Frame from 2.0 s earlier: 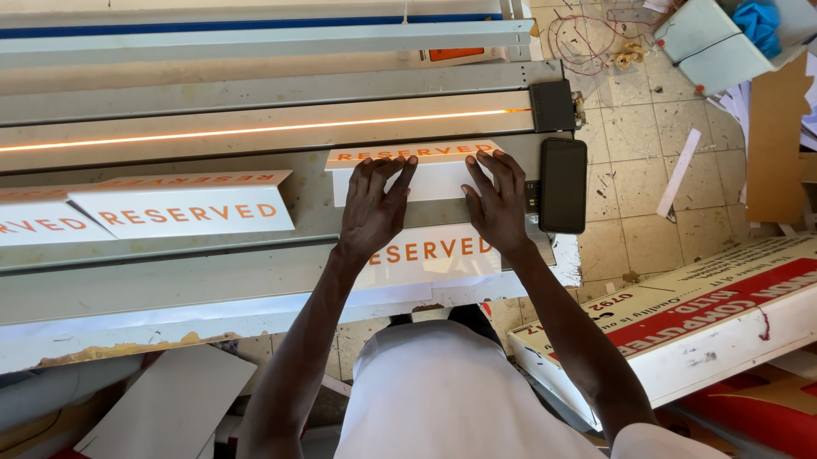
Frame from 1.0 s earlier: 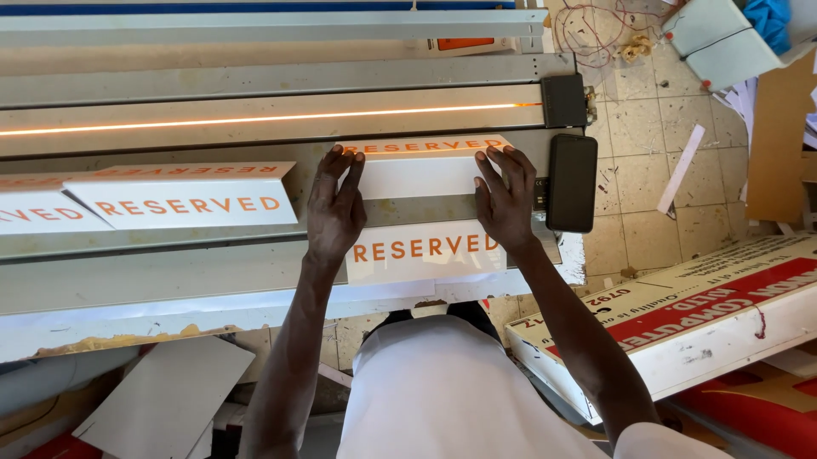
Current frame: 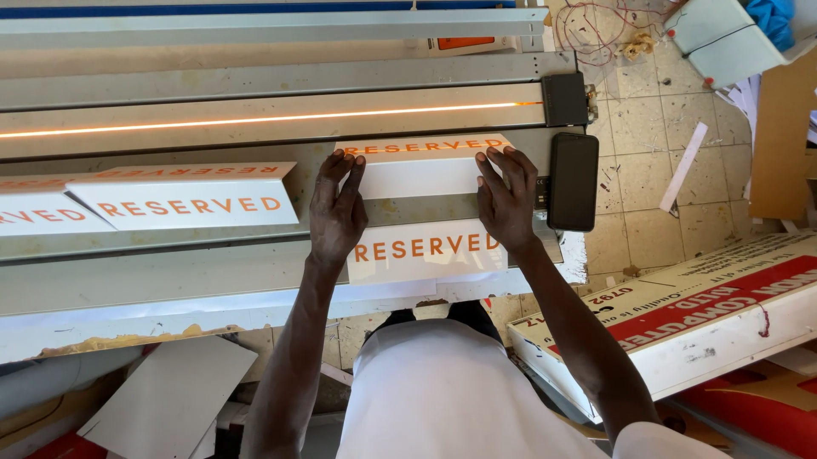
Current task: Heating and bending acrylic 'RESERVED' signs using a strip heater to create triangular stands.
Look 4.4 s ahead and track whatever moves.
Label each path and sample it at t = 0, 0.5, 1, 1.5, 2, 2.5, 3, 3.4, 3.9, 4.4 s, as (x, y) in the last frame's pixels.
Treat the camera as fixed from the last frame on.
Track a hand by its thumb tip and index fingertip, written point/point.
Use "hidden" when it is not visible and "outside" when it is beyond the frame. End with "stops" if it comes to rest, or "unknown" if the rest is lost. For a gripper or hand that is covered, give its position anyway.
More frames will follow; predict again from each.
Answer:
white acrylic RESERVED sign: (425, 166) (425, 165) (426, 165) (440, 142) (426, 172) (429, 173) (429, 173) hidden hidden hidden
white acrylic RESERVED sign: (426, 250) (426, 250) (426, 250) (426, 250) (426, 250) (426, 250) (446, 237) (430, 164) (414, 160) (410, 159)
left hand: (350, 182)/(363, 160) (351, 184)/(364, 160) (353, 151)/(348, 159) (360, 172)/(337, 127) (356, 202)/(326, 135) (341, 227)/(329, 205) (341, 273)/(331, 261) (355, 194)/(316, 167) (357, 189)/(319, 161) (351, 178)/(322, 147)
right hand: (483, 176)/(476, 155) (484, 176)/(476, 155) (508, 158)/(503, 135) (548, 150)/(545, 128) (493, 197)/(526, 138) (532, 200)/(550, 187) (553, 267)/(567, 262) (534, 179)/(550, 149) (505, 147)/(513, 136) (508, 154)/(510, 133)

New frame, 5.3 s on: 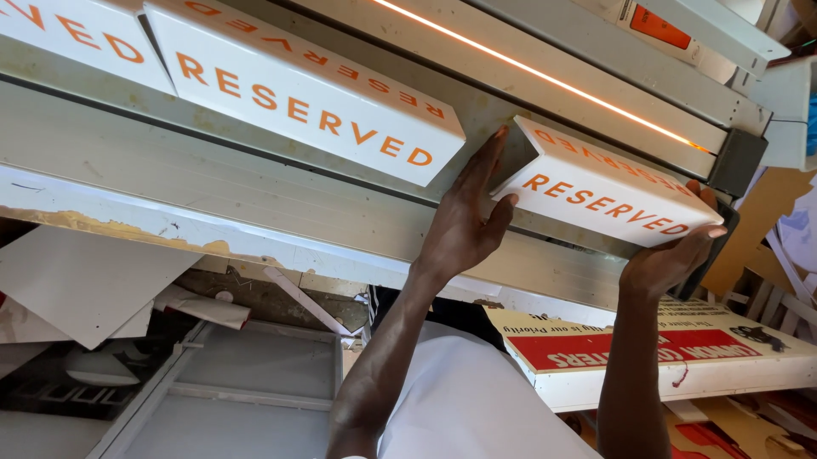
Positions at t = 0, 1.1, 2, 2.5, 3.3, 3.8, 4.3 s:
white acrylic RESERVED sign: (604, 186) (601, 185) (606, 185) (611, 188) (621, 191) (626, 193) (604, 183)
left hand: (512, 195)/(501, 136) (495, 200)/(501, 182) (515, 188)/(511, 158) (540, 202)/(531, 158) (529, 201)/(529, 163) (553, 188)/(535, 135) (489, 192)/(506, 174)
right hand: (720, 231)/(701, 191) (705, 230)/(676, 244) (715, 238)/(699, 195) (729, 239)/(689, 259) (712, 236)/(697, 214) (710, 232)/(714, 207) (683, 226)/(731, 200)

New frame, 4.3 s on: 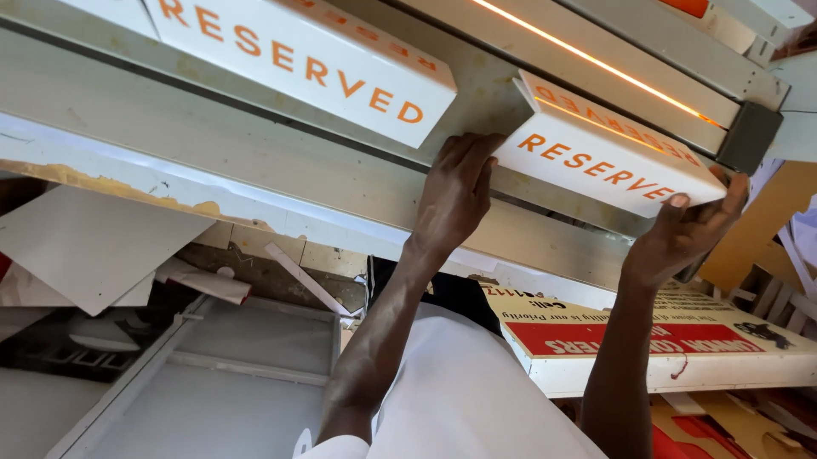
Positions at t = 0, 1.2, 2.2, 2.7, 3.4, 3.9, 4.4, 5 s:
white acrylic RESERVED sign: hidden hidden (607, 176) (607, 176) (659, 121) (641, 61) (637, 44) (648, 54)
white acrylic RESERVED sign: (605, 150) (607, 152) (629, 273) (540, 245) stops
left hand: (486, 159)/(503, 139) (483, 160)/(496, 148) (528, 289)/(516, 281) (492, 219)/(483, 195) (626, 110)/(632, 3) (582, 45)/(558, 19) (559, 9)/outside (629, 38)/(588, 38)
right hand: (686, 198)/(739, 173) (717, 199)/(701, 174) (780, 315)/(791, 266) (659, 256)/(670, 239) (796, 189)/(738, 129) (725, 73)/(698, 109) (715, 67)/(690, 97) (721, 66)/(697, 97)

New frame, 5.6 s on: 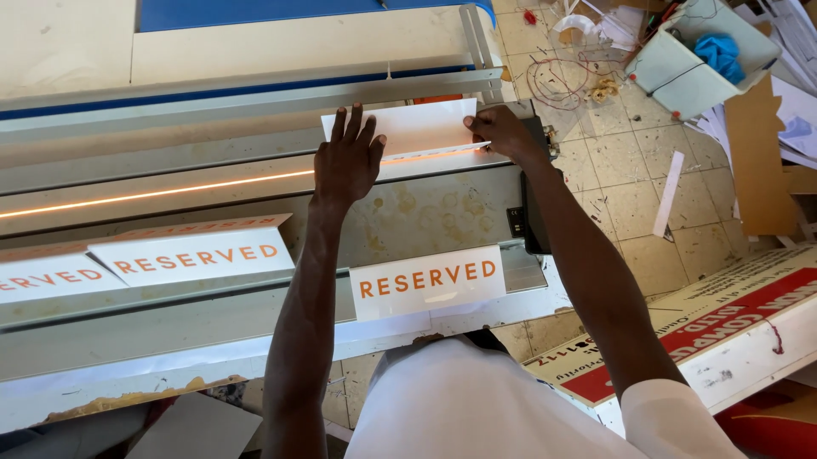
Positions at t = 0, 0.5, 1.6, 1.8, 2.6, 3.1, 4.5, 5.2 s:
left hand: (383, 134)/(375, 121) (382, 140)/(373, 119) (398, 150)/(371, 111) (399, 152)/(371, 110) (401, 152)/(363, 108) (402, 155)/(362, 108) (406, 166)/(366, 115) (403, 182)/(368, 124)
right hand: (466, 119)/(473, 139) (430, 151)/(434, 101) (426, 153)/(437, 101) (427, 153)/(437, 100) (428, 155)/(436, 99) (427, 158)/(437, 99) (432, 166)/(434, 107) (455, 186)/(441, 112)

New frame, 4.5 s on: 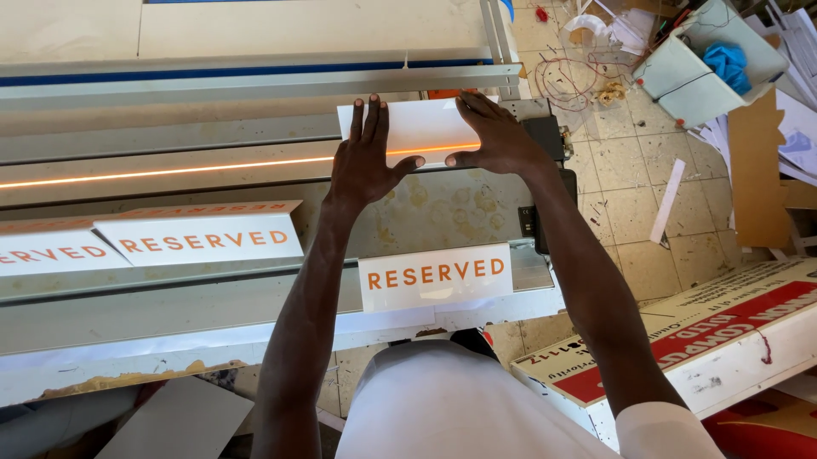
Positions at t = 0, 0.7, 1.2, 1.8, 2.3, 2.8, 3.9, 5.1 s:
white acrylic RESERVED sign: (415, 135) (426, 145) (425, 146) (421, 134) (422, 131) (422, 132) (421, 150) (417, 179)
left hand: (424, 160)/(386, 105) (419, 177)/(388, 115) (414, 178)/(387, 114) (411, 165)/(381, 97) (403, 151)/(381, 93) (406, 153)/(383, 97) (405, 185)/(390, 117) (383, 201)/(391, 193)
right hand: (449, 162)/(455, 101) (472, 183)/(462, 107) (470, 188)/(464, 106) (483, 164)/(464, 93) (478, 158)/(460, 89) (477, 167)/(460, 91) (468, 190)/(462, 110) (500, 194)/(506, 154)

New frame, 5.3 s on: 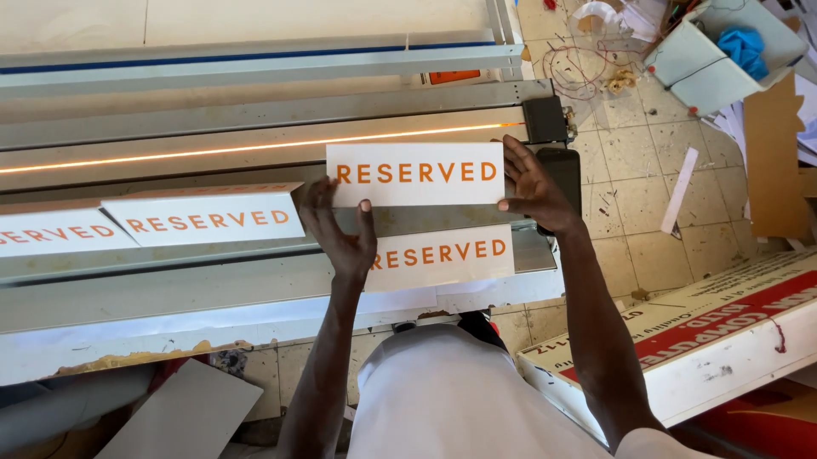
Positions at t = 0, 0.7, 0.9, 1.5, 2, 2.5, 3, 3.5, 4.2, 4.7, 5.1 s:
white acrylic RESERVED sign: (439, 258) (439, 258) (439, 258) (439, 258) (437, 257) (420, 189) (416, 174) (422, 198) (422, 193) (413, 191) (414, 188)
left hand: (363, 201)/(335, 180) (374, 216)/(344, 157) (376, 219)/(347, 167) (373, 217)/(348, 172) (375, 269)/(359, 257) (360, 206)/(337, 193) (371, 202)/(333, 150) (368, 242)/(340, 190) (363, 237)/(340, 177) (364, 224)/(338, 178) (345, 187)/(348, 215)
right hand: (494, 210)/(504, 136) (480, 210)/(488, 151) (481, 209)/(488, 152) (476, 248)/(488, 216) (500, 244)/(512, 223) (492, 170)/(503, 143) (463, 197)/(485, 145) (479, 226)/(492, 165) (479, 223)/(480, 160) stops

